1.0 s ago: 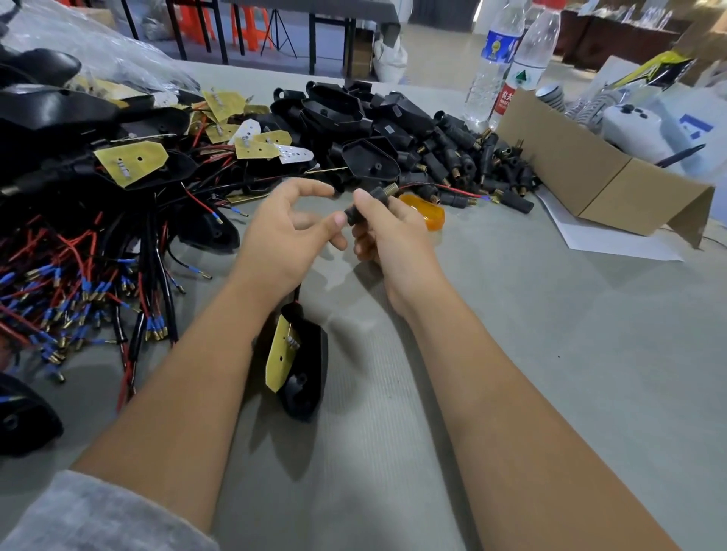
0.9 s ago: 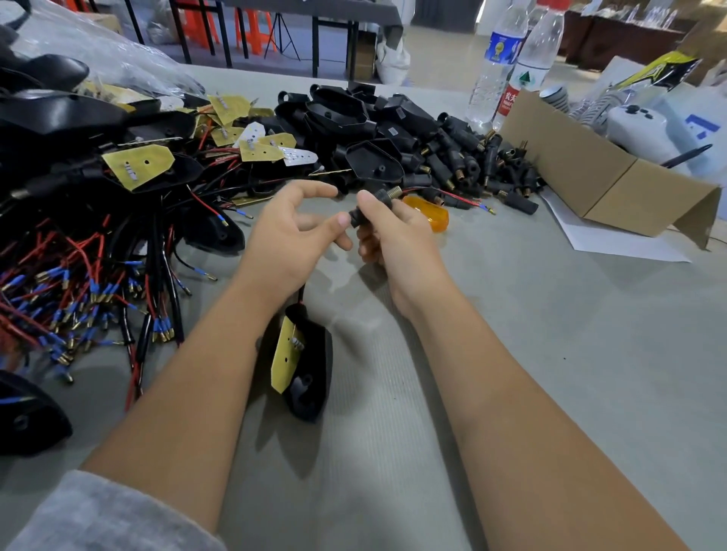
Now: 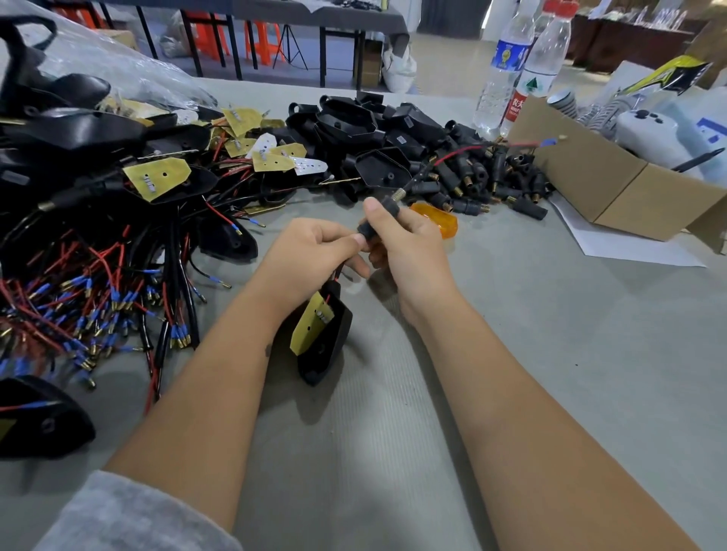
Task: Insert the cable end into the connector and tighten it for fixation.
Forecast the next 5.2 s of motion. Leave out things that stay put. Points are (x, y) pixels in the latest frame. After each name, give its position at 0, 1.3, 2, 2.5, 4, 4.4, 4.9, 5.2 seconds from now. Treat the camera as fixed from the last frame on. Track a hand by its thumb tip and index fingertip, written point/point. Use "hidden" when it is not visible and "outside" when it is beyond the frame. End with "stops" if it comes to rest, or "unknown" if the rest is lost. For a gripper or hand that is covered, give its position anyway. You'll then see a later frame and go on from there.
black lamp housing with LED board and cable: (321, 333) (353, 267) (347, 236) (343, 237) (325, 236) (328, 228) (329, 216) (326, 210)
black cylindrical connector stem: (381, 217) (407, 211) (412, 206) (402, 209) (391, 217) (398, 215) (400, 211) (396, 208)
left hand: (357, 236)/(371, 254) (379, 272)/(382, 251) (371, 264)/(363, 211) (359, 238)/(367, 234) (343, 227)/(343, 234) (325, 213)/(337, 225) (313, 218)/(334, 199) (308, 211)/(323, 193)
right hand: (367, 202)/(364, 227) (394, 195)/(392, 214) (396, 195)/(393, 207) (385, 199)/(384, 211) (428, 204)/(422, 209) (434, 206)/(430, 209) stops

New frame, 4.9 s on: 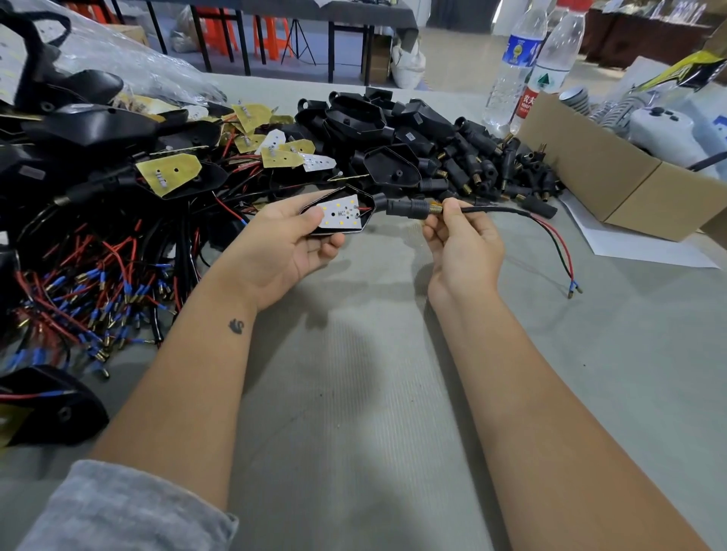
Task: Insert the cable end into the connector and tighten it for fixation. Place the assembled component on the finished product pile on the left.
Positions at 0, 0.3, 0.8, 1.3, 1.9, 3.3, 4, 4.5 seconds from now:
black lamp housing with LED board and cable: (337, 212) (334, 206) (316, 194) (315, 201) (310, 202) (197, 187) (179, 113) (21, 23)
black cylindrical connector stem: (408, 208) (405, 205) (393, 204) (388, 208) (382, 209) (277, 202) (225, 145) (121, 158)
left hand: (321, 215)/(342, 196) (316, 207)/(332, 190) (296, 182)/(310, 186) (289, 187)/(308, 173) (323, 209)/(303, 179) (298, 202)/(300, 183) (239, 146)/(258, 121) (99, 93)/(128, 107)
right hand: (446, 203)/(444, 204) (447, 203)/(444, 204) (442, 204)/(436, 206) (436, 203)/(432, 207) (436, 201)/(428, 210) (339, 244)/(312, 237) (252, 254)/(260, 243) (128, 269)/(145, 274)

